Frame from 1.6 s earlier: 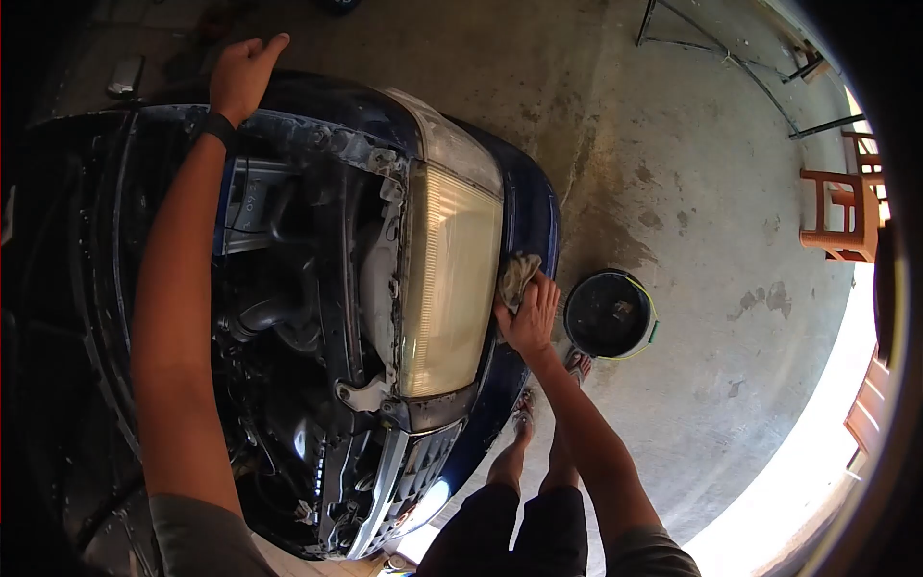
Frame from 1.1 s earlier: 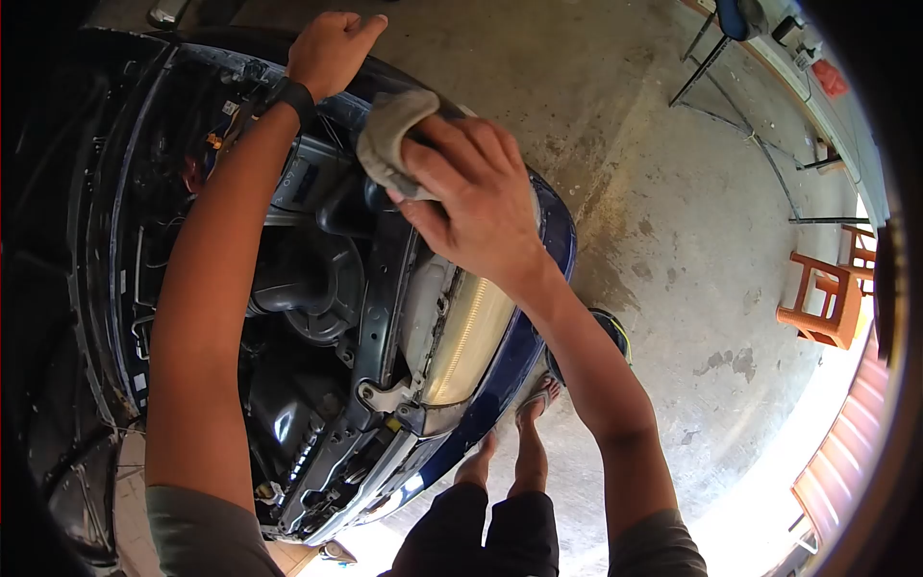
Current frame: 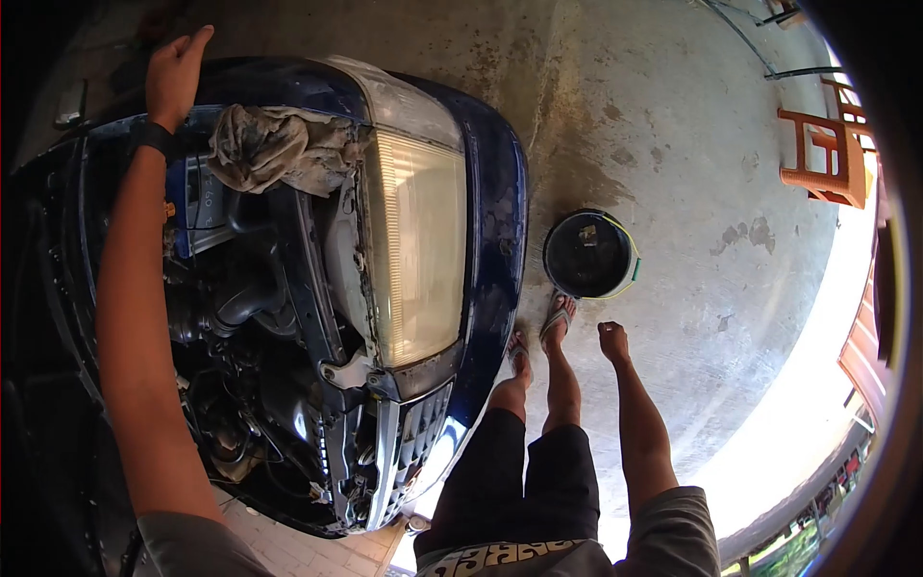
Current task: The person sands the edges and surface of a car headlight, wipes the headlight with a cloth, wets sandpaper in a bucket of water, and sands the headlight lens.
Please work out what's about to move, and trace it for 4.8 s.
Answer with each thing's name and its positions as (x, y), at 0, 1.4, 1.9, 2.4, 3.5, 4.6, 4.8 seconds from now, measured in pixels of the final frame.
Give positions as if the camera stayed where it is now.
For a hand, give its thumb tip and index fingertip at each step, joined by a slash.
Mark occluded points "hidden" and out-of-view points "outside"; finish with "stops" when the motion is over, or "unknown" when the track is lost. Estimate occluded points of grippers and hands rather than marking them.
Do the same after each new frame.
small crumpled sandpaper scrap: (587, 235) (587, 235) (644, 237) hidden hidden hidden hidden
left hand: (208, 27)/(187, 66) (551, 265)/(548, 258) (558, 337)/(514, 316) (586, 245)/(589, 249) (589, 260)/(613, 272) (592, 254)/(609, 254) (601, 268)/(612, 269)
right hand: (599, 323)/(600, 327) (571, 270)/(574, 266) (588, 259)/(578, 260) (597, 276)/(589, 274) (606, 256)/(606, 249) (599, 250)/(604, 234) (613, 243)/(615, 231)

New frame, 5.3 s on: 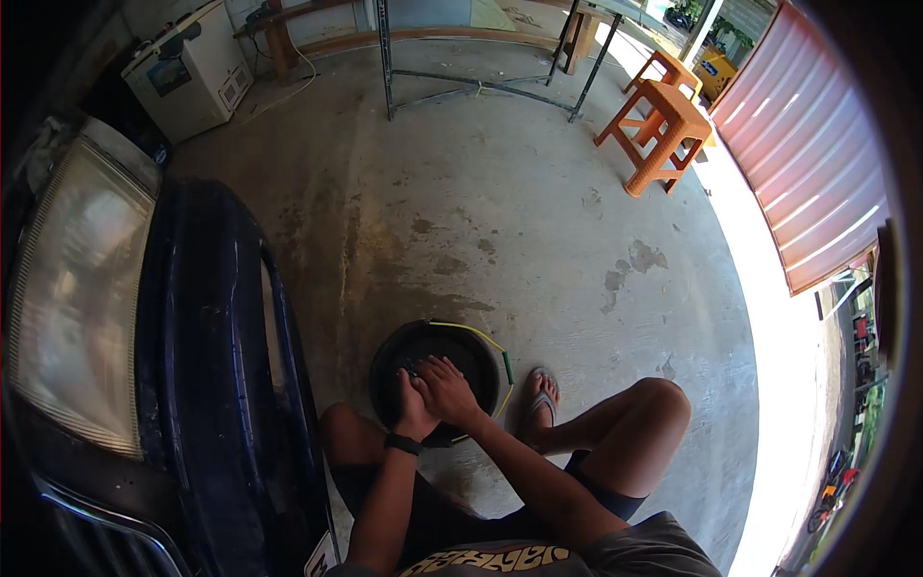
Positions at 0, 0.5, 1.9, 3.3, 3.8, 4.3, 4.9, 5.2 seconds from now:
pale green sandpaper sheet: hidden hidden (442, 408) (443, 371) (434, 383) (428, 402) (403, 378) (400, 381)
small crumpled sandpaper scrap: hidden hidden (568, 319) (611, 264) stops
left hand: (402, 369)/(442, 369) (422, 386)/(418, 389) (433, 398)/(437, 398) (402, 373)/(412, 370) (403, 376)/(409, 374) (432, 404)/(422, 408) (417, 386)/(409, 379) (407, 366)/(420, 362)
right hand: (420, 377)/(424, 371) (474, 349)/(465, 373) (563, 325)/(561, 321) (454, 360)/(447, 363) (440, 369)/(449, 355) (439, 394)/(442, 377) (458, 366)/(456, 357) (449, 374)/(442, 357)

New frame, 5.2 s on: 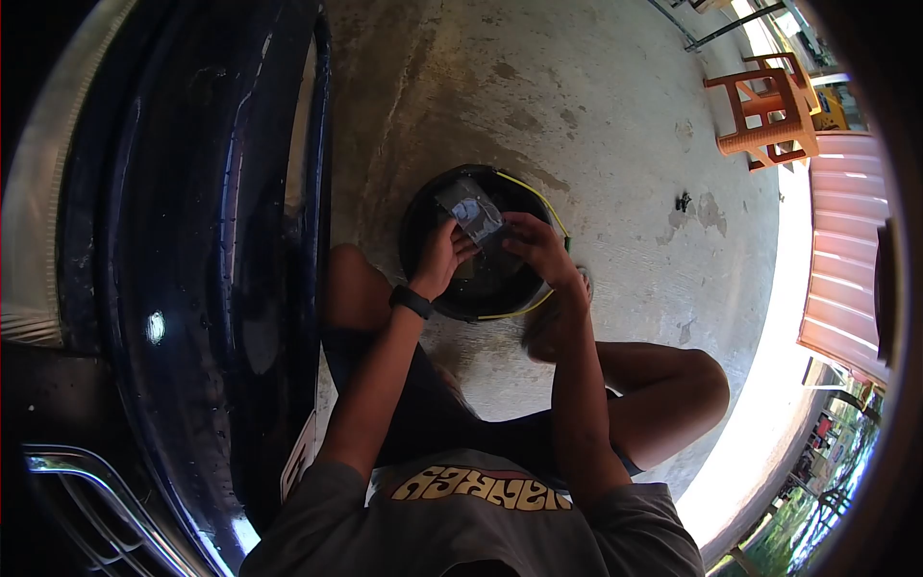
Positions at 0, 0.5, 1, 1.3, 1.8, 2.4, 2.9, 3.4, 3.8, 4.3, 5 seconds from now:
dark folded sandpaper: (470, 209) (488, 235) (479, 235) (476, 235) (484, 258) (484, 245) (437, 214) (264, 119) hidden hidden hidden
left hand: (457, 215)/(472, 215) (476, 232)/(487, 234) (458, 217)/(468, 220) (455, 217)/(466, 218) (477, 237)/(484, 240) (480, 230)/(487, 239) (463, 251)/(465, 242) (492, 243)/(484, 244) (257, 503)/(250, 453) unknown
right hand: (506, 241)/(502, 218) (498, 248)/(496, 239) (497, 274)/(495, 266) (495, 273)/(492, 265) (494, 247)/(498, 239) (494, 243)/(489, 244) (485, 246)/(486, 236) (486, 246)/(487, 241) unknown

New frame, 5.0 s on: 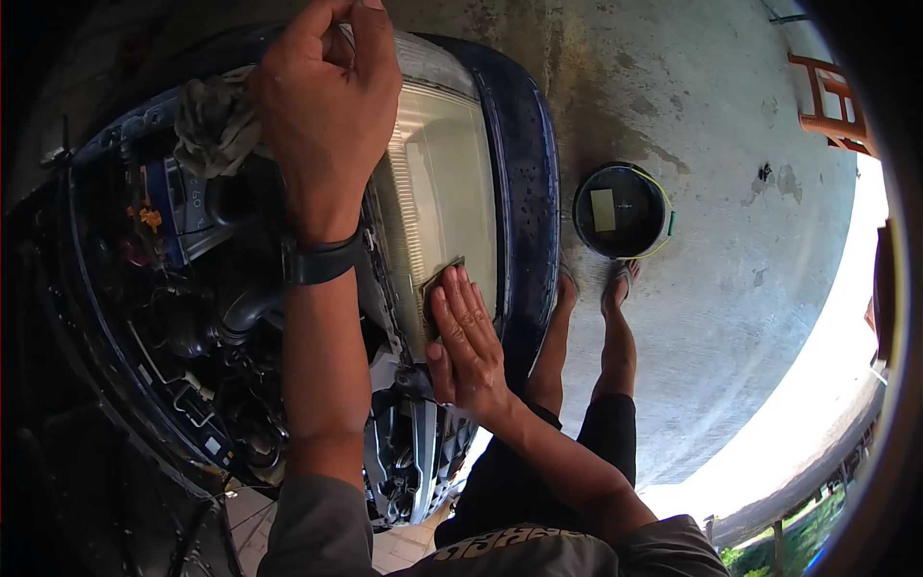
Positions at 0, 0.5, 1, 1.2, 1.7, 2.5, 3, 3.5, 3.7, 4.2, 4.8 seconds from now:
dark folded sandpaper: (441, 286) (413, 167) (430, 273) (391, 104) (431, 271) (431, 274) (417, 137) (440, 269) (418, 151) (435, 233) (422, 109)
left hand: (388, 5)/(371, 22) outside outside outside outside (331, 20)/(302, 27) outside (132, 26)/(171, 5) (126, 34)/(143, 17) (136, 23)/(138, 18) (143, 15)/(144, 9)
right hand: (429, 324)/(431, 275) (411, 245)/(414, 201) (409, 290)/(417, 259) (385, 170)/(395, 134) (410, 276)/(413, 243) (416, 281)/(417, 250) (414, 209)/(418, 167) (403, 346)/(433, 259) (396, 260)/(418, 176) (416, 266)/(421, 235) (395, 177)/(403, 142)

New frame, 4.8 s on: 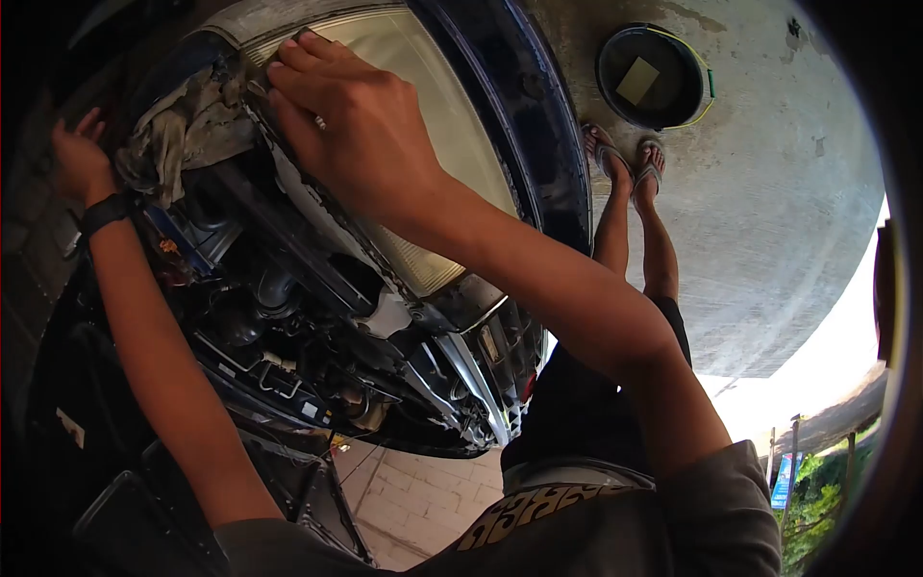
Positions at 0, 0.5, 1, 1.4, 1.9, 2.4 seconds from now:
dark folded sandpaper: (290, 52) (361, 148) (426, 234) (428, 230) (417, 201) (306, 111)
left hand: (64, 129)/(66, 120) (66, 122)/(76, 113) (69, 120)/(80, 112) (67, 119)/(87, 116) (61, 136)/(74, 119) (60, 124)/(91, 110)
right hand: (298, 128)/(287, 93) (360, 207)/(353, 172) (410, 280)/(402, 220) (406, 287)/(403, 209) (390, 311)/(398, 182) (317, 271)/(325, 106)

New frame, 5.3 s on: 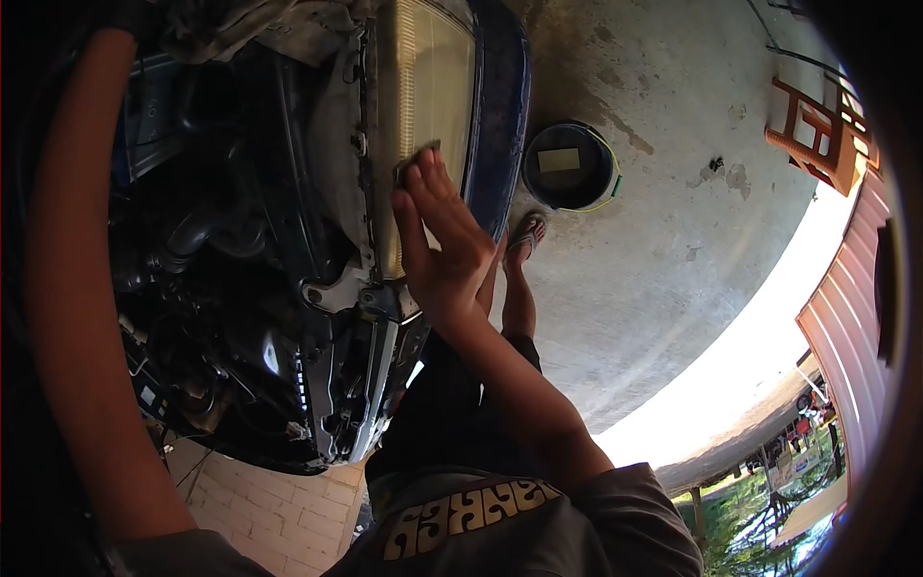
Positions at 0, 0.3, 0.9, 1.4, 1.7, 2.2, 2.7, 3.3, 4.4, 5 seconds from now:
dark folded sandpaper: (417, 163) (420, 136) (427, 85) (436, 20) (434, 98) (457, 30) (448, 74) (433, 208) (476, 109) (450, 214)

